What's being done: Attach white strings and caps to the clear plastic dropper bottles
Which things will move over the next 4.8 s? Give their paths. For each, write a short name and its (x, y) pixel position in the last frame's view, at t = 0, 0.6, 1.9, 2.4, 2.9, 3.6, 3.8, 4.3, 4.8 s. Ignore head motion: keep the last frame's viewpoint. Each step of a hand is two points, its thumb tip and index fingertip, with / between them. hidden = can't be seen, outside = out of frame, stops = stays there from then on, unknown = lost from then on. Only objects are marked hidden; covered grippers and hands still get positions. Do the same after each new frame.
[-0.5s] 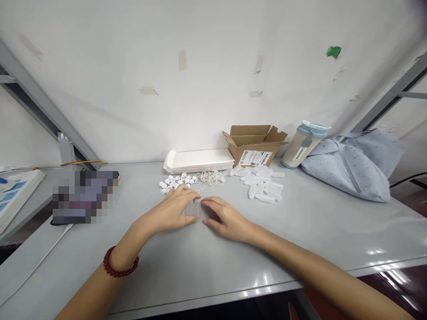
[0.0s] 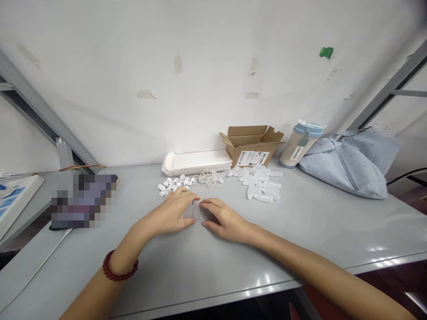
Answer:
clear plastic dropper bottle: hidden hidden hidden hidden hidden (234, 173) (233, 173) (224, 176) (222, 177)
white string with plug tip: hidden hidden hidden hidden hidden (208, 175) (205, 170) (200, 167) (194, 177)
left hand: (193, 218)/(201, 202) (193, 220)/(198, 197) (176, 222)/(176, 205) (178, 222)/(175, 208) (186, 197)/(179, 194) (206, 176)/(206, 178) (205, 171)/(203, 169) (202, 169)/(198, 168) (194, 179)/(192, 178)
right hand: (203, 224)/(196, 207) (204, 224)/(198, 212) (205, 223)/(198, 214) (206, 222)/(200, 213) (211, 213)/(205, 208) (243, 182)/(238, 178) (243, 180)/(237, 176) (225, 178)/(223, 176) (224, 179)/(220, 175)

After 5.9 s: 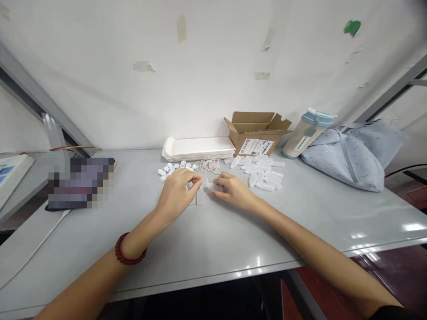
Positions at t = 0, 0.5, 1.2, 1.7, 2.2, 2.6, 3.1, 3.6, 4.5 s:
clear plastic dropper bottle: (215, 188) (213, 185) (211, 186) (214, 181) (210, 192) (207, 193) stops
white string with plug tip: (203, 180) (205, 181) (204, 182) (212, 172) (207, 183) hidden hidden hidden hidden
left hand: (202, 181)/(203, 184) (205, 182)/(205, 185) (207, 178)/(202, 191) (215, 192)/(213, 173) (212, 199)/(211, 181) (208, 202)/(211, 181) (207, 202)/(210, 185) (205, 203)/(210, 184) (203, 204)/(207, 185)
right hand: (212, 192)/(213, 190) (211, 190)/(214, 191) (210, 190)/(205, 182) (213, 176)/(208, 179) (213, 187)/(214, 194) (214, 188)/(205, 184) (215, 190)/(206, 186) (213, 201)/(206, 187) (210, 206)/(204, 188)

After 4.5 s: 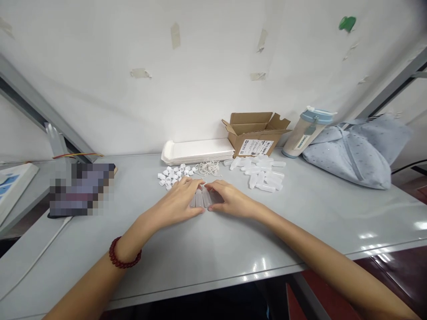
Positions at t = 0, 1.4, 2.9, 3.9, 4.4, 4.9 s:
clear plastic dropper bottle: hidden (232, 164) (228, 165) (228, 163) (229, 161) (209, 182)
white string with plug tip: hidden (217, 166) (208, 155) (217, 155) (212, 152) (202, 172)
left hand: (203, 208)/(206, 188) (210, 172)/(214, 175) (207, 155)/(205, 157) (219, 166)/(220, 162) (210, 152)/(209, 153) (202, 173)/(199, 174)
right hand: (210, 209)/(203, 191) (242, 167)/(230, 161) (231, 168)/(230, 164) (228, 163)/(222, 166) (228, 161)/(224, 163) (211, 188)/(205, 181)

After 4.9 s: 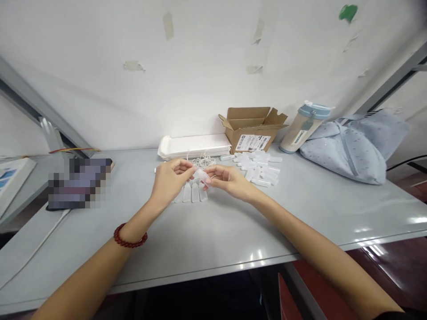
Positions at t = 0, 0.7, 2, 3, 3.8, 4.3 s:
clear plastic dropper bottle: (203, 177) (202, 176) (212, 177) (209, 193) (207, 190) (207, 190)
white string with plug tip: (196, 167) (202, 164) (210, 169) (208, 183) stops
left hand: (197, 168)/(194, 169) (200, 173)/(207, 168) (210, 185)/(212, 172) (209, 200)/(211, 186) (202, 171)/(200, 168) (199, 164)/(202, 169)
right hand: (205, 182)/(199, 176) (207, 180)/(204, 165) (210, 176)/(209, 174) (214, 188)/(210, 189) (221, 173)/(217, 172) (231, 161)/(222, 159)

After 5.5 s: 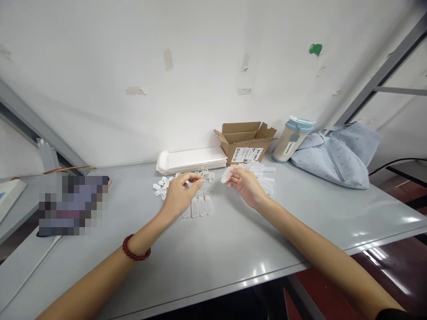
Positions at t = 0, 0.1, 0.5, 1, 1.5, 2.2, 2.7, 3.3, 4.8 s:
clear plastic dropper bottle: (227, 175) (223, 177) (220, 182) (221, 183) (216, 187) (220, 183) (219, 184) (213, 190) (212, 198)
white string with plug tip: (204, 178) (200, 182) (201, 186) (205, 189) (206, 192) (220, 225) (222, 228) (203, 190) (207, 190)
left hand: (201, 179)/(202, 181) (199, 185)/(199, 186) (198, 188)/(199, 188) (203, 192)/(203, 193) (204, 194)/(205, 197) (208, 209)/(214, 206) (211, 219)/(223, 223) (201, 186)/(198, 185) (207, 191)/(212, 196)
right hand: (229, 169)/(229, 172) (229, 173)/(227, 170) (225, 181)/(225, 180) (225, 182)/(226, 181) (222, 185)/(222, 184) (226, 181)/(226, 180) (225, 182)/(225, 181) (219, 188)/(219, 188) (213, 202)/(206, 188)

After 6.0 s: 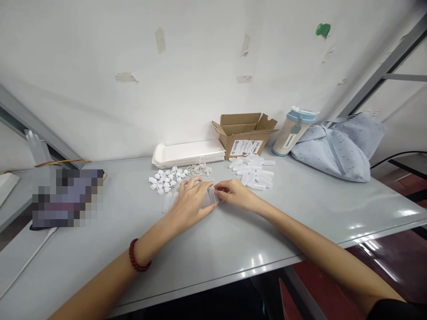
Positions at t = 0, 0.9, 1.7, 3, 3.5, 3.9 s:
clear plastic dropper bottle: hidden hidden hidden (236, 163) (235, 166) (227, 172)
white string with plug tip: hidden hidden hidden (207, 170) (205, 156) (204, 159)
left hand: (213, 203)/(214, 186) (212, 206)/(206, 189) (212, 206)/(203, 188) (207, 170)/(205, 170) (204, 155)/(203, 158) (203, 156)/(201, 159)
right hand: (216, 192)/(215, 199) (217, 209)/(210, 191) (216, 209)/(210, 188) (238, 168)/(237, 164) (236, 171)/(233, 167) (231, 176)/(229, 172)

